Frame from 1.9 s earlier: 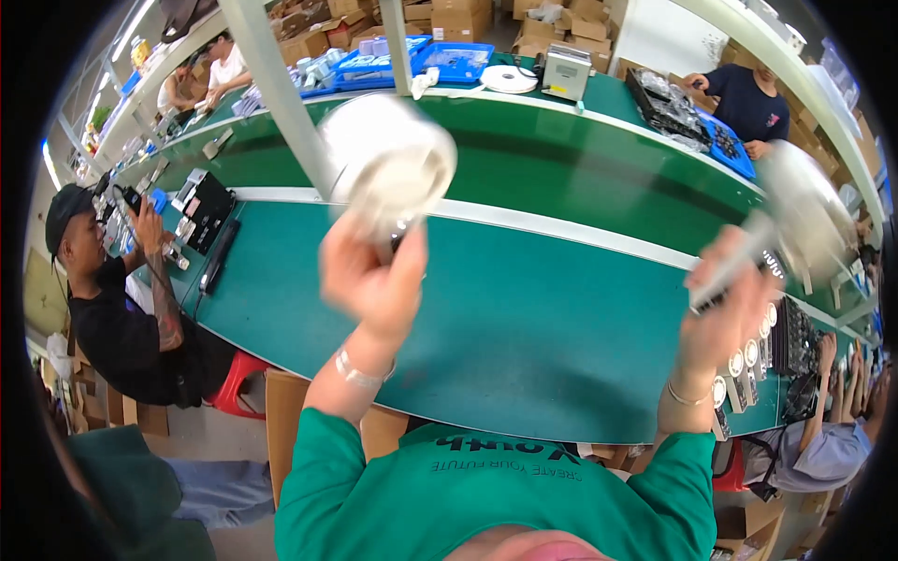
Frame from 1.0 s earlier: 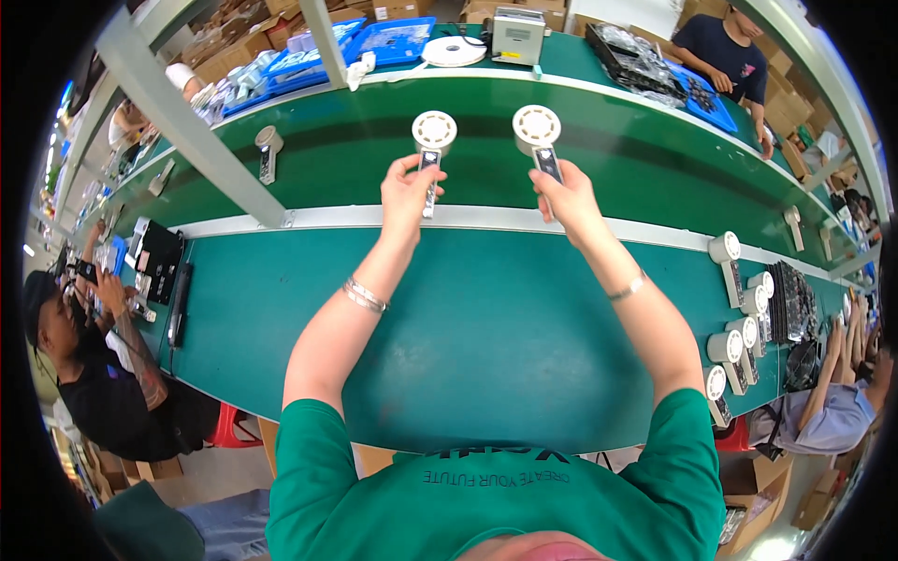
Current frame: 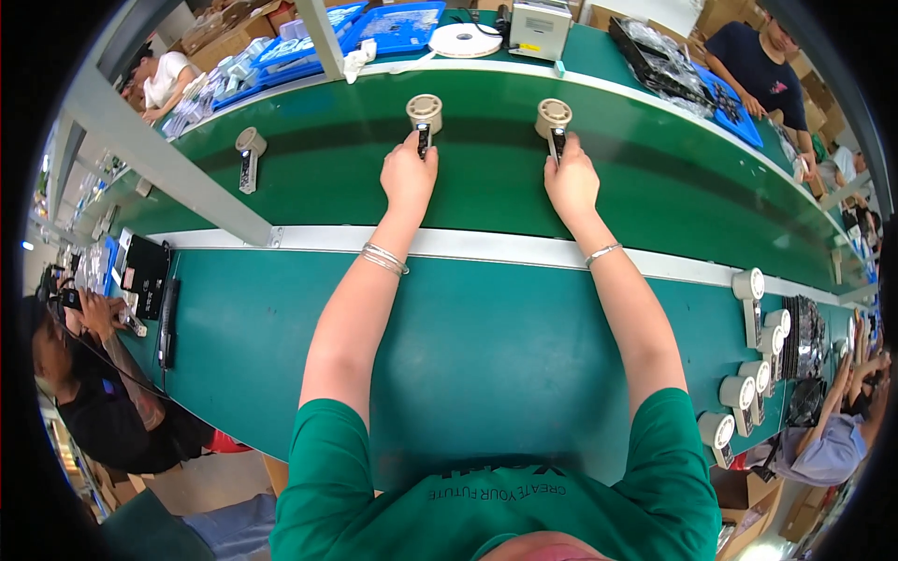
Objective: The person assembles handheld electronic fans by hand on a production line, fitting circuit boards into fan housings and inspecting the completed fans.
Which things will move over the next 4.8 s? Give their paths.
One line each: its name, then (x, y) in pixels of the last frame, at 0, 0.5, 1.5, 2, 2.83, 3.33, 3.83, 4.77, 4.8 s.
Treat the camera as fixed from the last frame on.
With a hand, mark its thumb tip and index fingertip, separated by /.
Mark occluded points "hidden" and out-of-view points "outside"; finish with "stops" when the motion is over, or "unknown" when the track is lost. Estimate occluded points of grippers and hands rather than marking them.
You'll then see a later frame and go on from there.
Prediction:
cream handheld fan with exposed circuit board: (424, 123) (418, 130) (421, 186) (366, 196) (351, 181) (399, 185) (389, 186) stops
cream handheld fan with exposed circuit board: (554, 129) (572, 124) (610, 167) (628, 155) (591, 156) (594, 168) (599, 167) (588, 167) (588, 167)
left hand: (433, 151)/(417, 139) (436, 156)/(433, 156) (417, 230)/(430, 168) (426, 237)/(399, 164) (388, 219)/(374, 154) (410, 224)/(400, 161) (398, 222)/(415, 178) (403, 221)/(398, 160) (402, 220)/(397, 160)
right hand: (550, 158)/(569, 139) (562, 152)/(566, 149) (623, 217)/(591, 169) (628, 220)/(605, 173) (594, 212)/(575, 165) (600, 214)/(583, 164) stops

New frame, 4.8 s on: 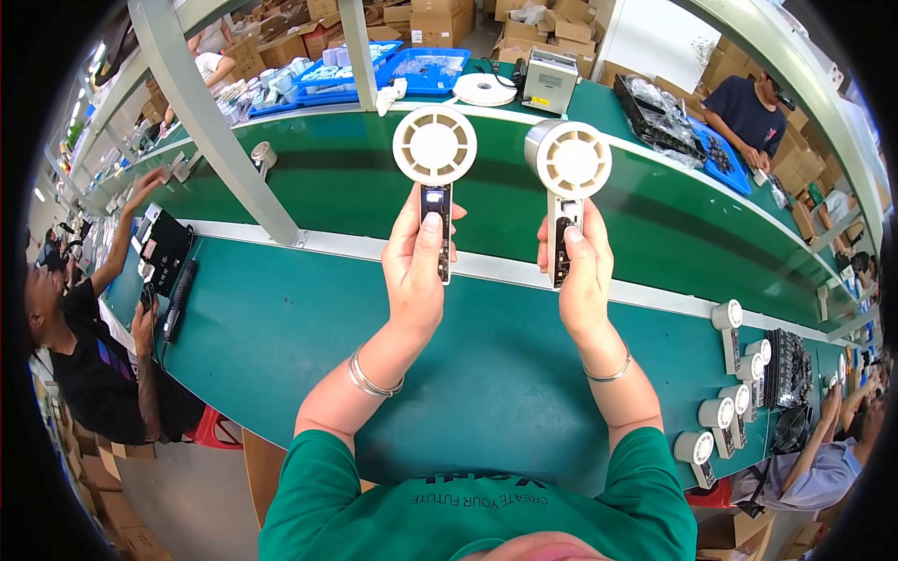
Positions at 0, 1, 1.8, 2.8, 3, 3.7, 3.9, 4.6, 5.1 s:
cream handheld fan with exposed circuit board: (435, 180) (443, 181) (448, 151) (452, 199) stops
cream handheld fan with exposed circuit board: (568, 191) (566, 189) (523, 160) (525, 190) stops
assembled white handheld fan with chrome trim: hidden hidden outside outside (739, 518) (712, 518) (723, 523) (638, 434) (625, 430)
left hand: (430, 215)/(429, 175) (443, 216)/(436, 178) (442, 177)/(440, 171) (598, 296)/(605, 266) (634, 357)/(651, 332) (613, 404)/(629, 386) (607, 409)/(623, 389) (620, 368)/(642, 383) (613, 369)/(630, 381)
right hand: (576, 229)/(561, 191) (573, 222)/(555, 194) (518, 196)/(534, 179) (715, 427)/(756, 420) (731, 488)/(763, 508) (697, 507)/(737, 515) (709, 508)/(741, 511) (635, 436)/(675, 409) (626, 415)/(641, 406)

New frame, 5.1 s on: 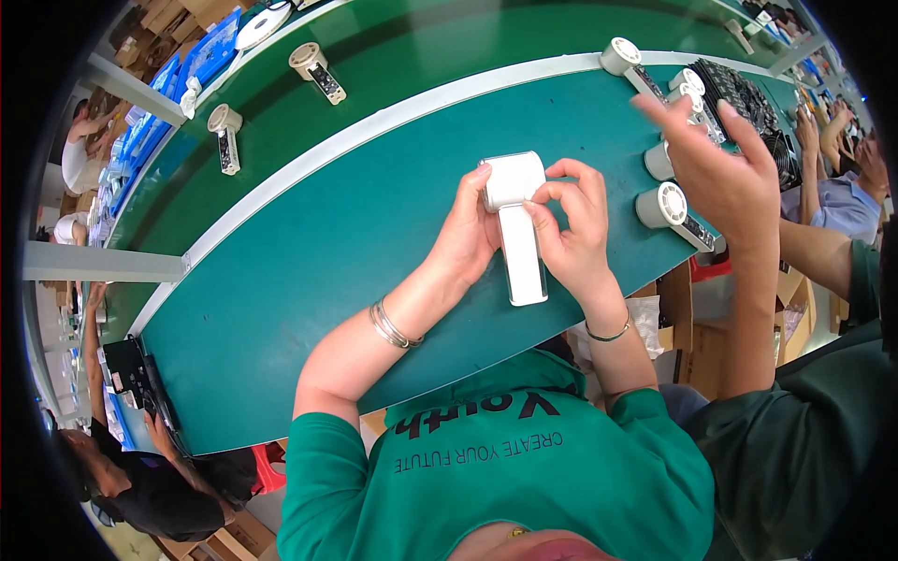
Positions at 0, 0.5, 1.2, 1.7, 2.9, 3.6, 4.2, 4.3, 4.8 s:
left hand: (479, 162)/(520, 165) (474, 160)/(518, 165) (467, 159)/(523, 182) (473, 160)/(526, 177) (464, 156)/(518, 167) (468, 156)/(527, 175) (461, 154)/(527, 169) (461, 154)/(528, 170) (489, 161)/(528, 174)
right hand: (531, 203)/(537, 183) (551, 201)/(558, 196) (557, 200)/(552, 187) (547, 202)/(543, 173) (526, 195)/(529, 168) (549, 173)/(541, 159) (535, 181)/(534, 150) (534, 182)/(534, 148) (521, 198)/(525, 148)

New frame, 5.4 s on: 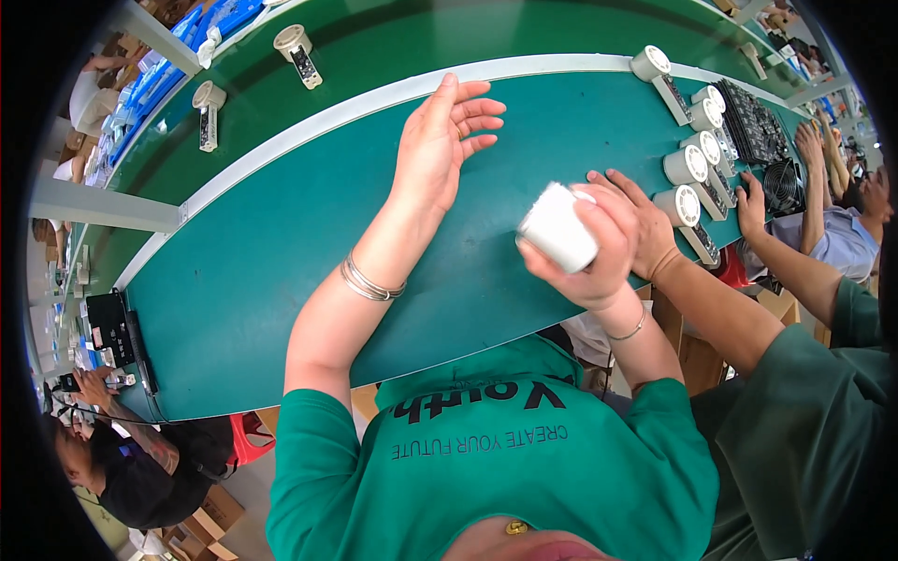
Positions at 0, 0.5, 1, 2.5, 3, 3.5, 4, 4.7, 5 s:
assembled white handheld fan with chrome trim: (558, 229) (587, 178) (561, 178) (423, 52) (709, 187) (729, 265) (637, 135) (624, 132) (786, 220)
left hand: (448, 78)/(488, 92) (570, 175)/(582, 188) (563, 180)/(563, 190) (467, 73)/(452, 59) (685, 193)/(679, 180) (700, 270)/(687, 251) (627, 147)/(623, 142) (617, 148)/(608, 134) (649, 191)/(646, 155)
right hand: (542, 249)/(605, 204) (611, 108)/(584, 114) (599, 118)/(562, 119) (573, 136)/(576, 116) (549, 128)/(557, 113) (537, 134)/(543, 118) (664, 140)/(663, 137) (628, 165)/(624, 150) (756, 247)/(730, 215)

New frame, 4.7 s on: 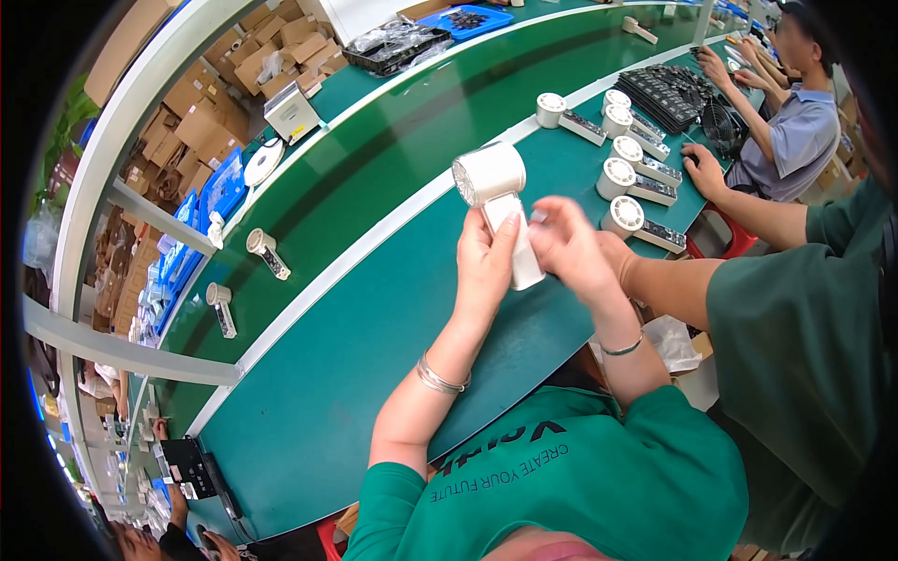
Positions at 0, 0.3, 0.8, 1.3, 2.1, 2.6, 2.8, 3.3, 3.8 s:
assembled white handheld fan with chrome trim: (500, 206) (673, 169) (765, 225) (714, 190) (674, 148) (662, 151) (660, 154) (729, 173) (733, 150)
left hand: (514, 216)/(511, 207) (545, 235)/(540, 206) (494, 238)/(498, 238) (491, 242)/(492, 237) (648, 195)/(686, 170) (636, 196)/(664, 173) (634, 198)/(659, 175) (523, 246)/(530, 214) (505, 271)/(507, 244)
right hand: (533, 222)/(534, 209) (676, 211)/(639, 202) (766, 235)/(736, 200) (716, 200)/(684, 184) (632, 195)/(634, 180) (625, 193)/(626, 178) (626, 195)/(625, 181) (719, 197)/(702, 178) (662, 174)/(667, 158)

